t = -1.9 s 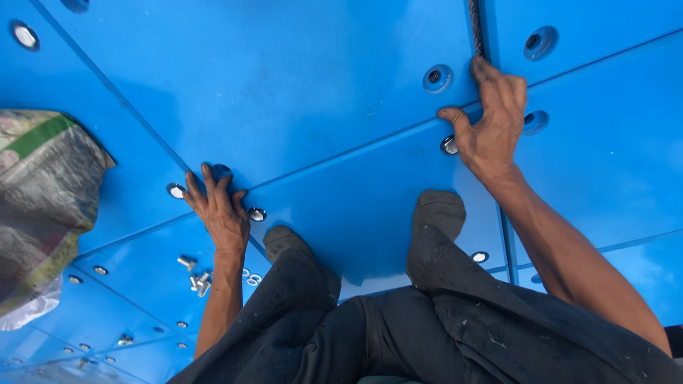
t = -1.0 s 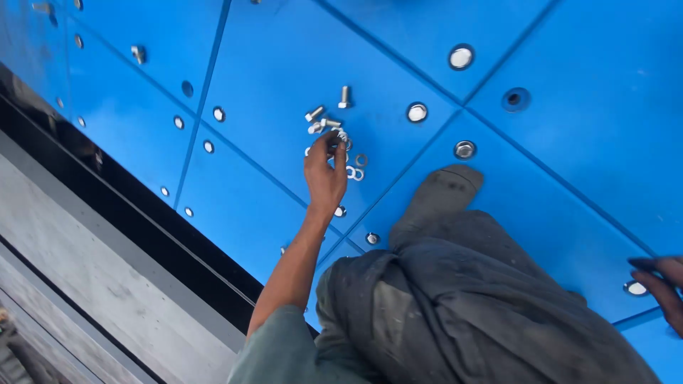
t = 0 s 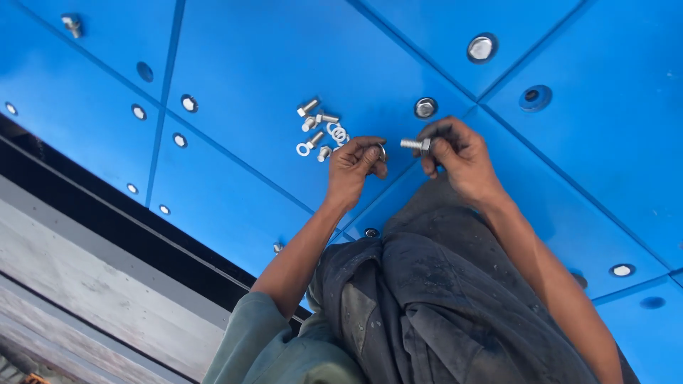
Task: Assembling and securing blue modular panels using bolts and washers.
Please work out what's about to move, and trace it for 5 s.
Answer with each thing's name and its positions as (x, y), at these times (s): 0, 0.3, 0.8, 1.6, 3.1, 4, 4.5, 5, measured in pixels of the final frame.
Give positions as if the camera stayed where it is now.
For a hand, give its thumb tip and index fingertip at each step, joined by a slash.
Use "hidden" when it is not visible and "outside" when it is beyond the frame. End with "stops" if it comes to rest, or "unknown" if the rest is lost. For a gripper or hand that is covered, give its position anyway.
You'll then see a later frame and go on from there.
silver hex bolt: (416, 144) (458, 163) (496, 169) (590, 210) outside outside outside (681, 242)
silver lock washer: (382, 153) (450, 158) (511, 160) (668, 238) outside hidden hidden hidden
left hand: (376, 152)/(382, 145) (441, 154)/(443, 153) (490, 156)/(498, 153) (614, 211)/(610, 201) (511, 128)/(518, 104) (510, 128)/(520, 106) (507, 127)/(521, 105) (389, 175)/(395, 161)
right hand: (426, 142)/(419, 139) (487, 164)/(473, 161) (527, 177)/(515, 169) (637, 237)/(655, 223) outside outside outside (656, 231)/(674, 236)

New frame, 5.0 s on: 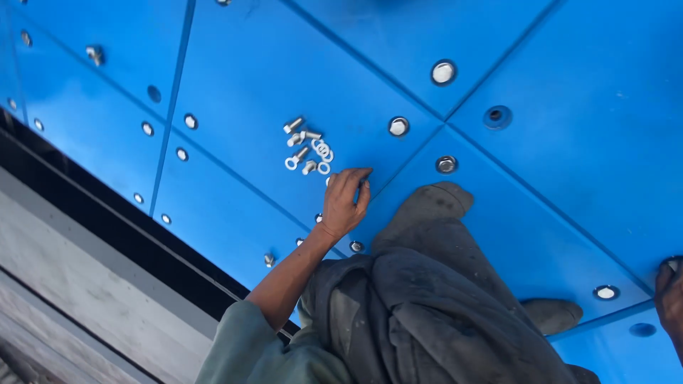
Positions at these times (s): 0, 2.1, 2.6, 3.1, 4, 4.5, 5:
silver hex bolt: (309, 167) (309, 167) (309, 167) (306, 167) (478, 197) (508, 135) (492, 117)
flat silver washer: (330, 181) hidden (292, 170) (347, 177) (479, 193) (507, 136) hidden
left hand: (367, 184)/(372, 171) (312, 158)/(303, 145) (291, 176)/(295, 172) (310, 168)/(300, 159) (465, 194)/(472, 188) (466, 145)/(471, 118) (464, 141)/(471, 117)

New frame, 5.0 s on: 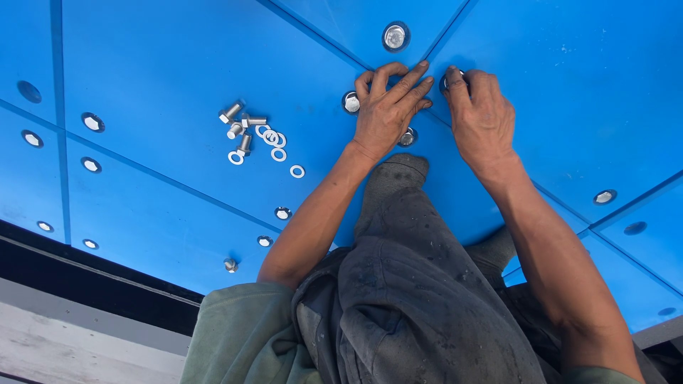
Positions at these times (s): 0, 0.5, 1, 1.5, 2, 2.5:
left hand: (430, 108)/(435, 81) (430, 110)/(432, 83) (428, 110)/(431, 83) (422, 109)/(423, 88) (403, 102)/(403, 87) (406, 105)/(405, 92)
right hand: (448, 91)/(453, 69) (455, 102)/(460, 79) (452, 99)/(456, 81) (443, 94)/(461, 84) (438, 101)/(470, 86) (445, 101)/(458, 94)

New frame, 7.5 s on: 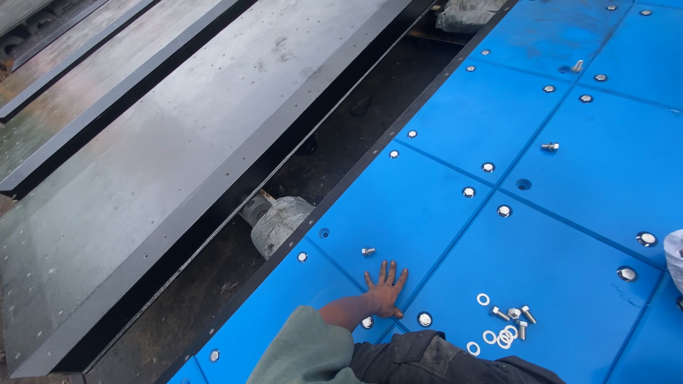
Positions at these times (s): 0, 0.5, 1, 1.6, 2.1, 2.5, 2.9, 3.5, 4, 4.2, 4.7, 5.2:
silver hex bolt: (499, 314) (499, 314) (499, 314) (499, 314) (499, 314) (499, 314) (511, 320) outside outside outside outside outside
silver lock washer: (473, 349) (473, 349) (473, 349) (473, 349) (478, 343) (480, 351) outside outside outside outside outside hidden
left hand: (402, 317)/(406, 270) (402, 317)/(406, 269) (403, 315)/(407, 268) (415, 301)/(417, 279) (465, 298)/(466, 286) (415, 264)/(415, 250) (506, 323)/(516, 311) outside outside outside outside outside

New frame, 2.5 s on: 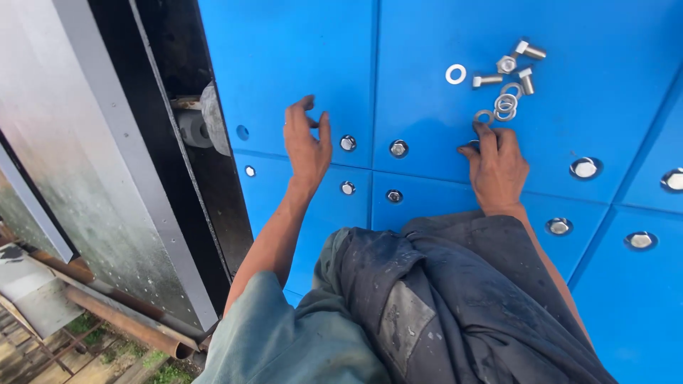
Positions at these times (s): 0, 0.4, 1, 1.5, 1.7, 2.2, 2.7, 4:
silver hex bolt: (487, 80) (499, 79) (605, 192) (677, 238) outside outside outside hidden
silver lock washer: (473, 145) (546, 153) (621, 190) (669, 238) outside outside hidden hidden
left hand: (330, 115)/(316, 97) (488, 99)/(497, 71) (607, 211)/(612, 193) outside outside outside outside outside
right hand: (464, 149)/(474, 127) (560, 153)/(560, 153) (653, 206)/(642, 205) outside outside outside outside outside

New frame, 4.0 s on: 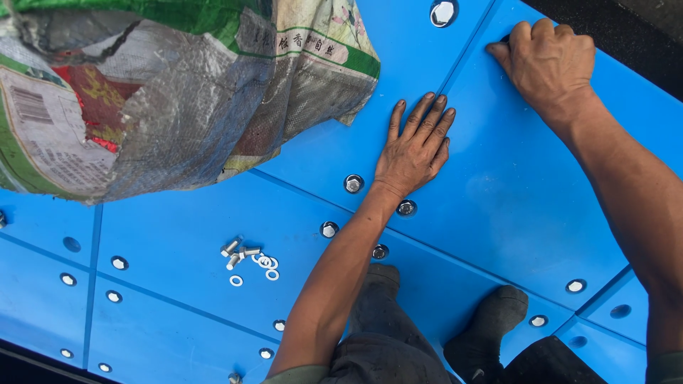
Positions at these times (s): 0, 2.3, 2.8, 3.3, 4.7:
silver hex bolt: (235, 259) (227, 260) (247, 267) (625, 254) outside
flat silver washer: (236, 281) hidden hidden hidden (601, 173)
left hand: (447, 143)/(455, 111) (236, 268)/(225, 267) (255, 272)/(248, 265) (527, 268)/(533, 240) outside

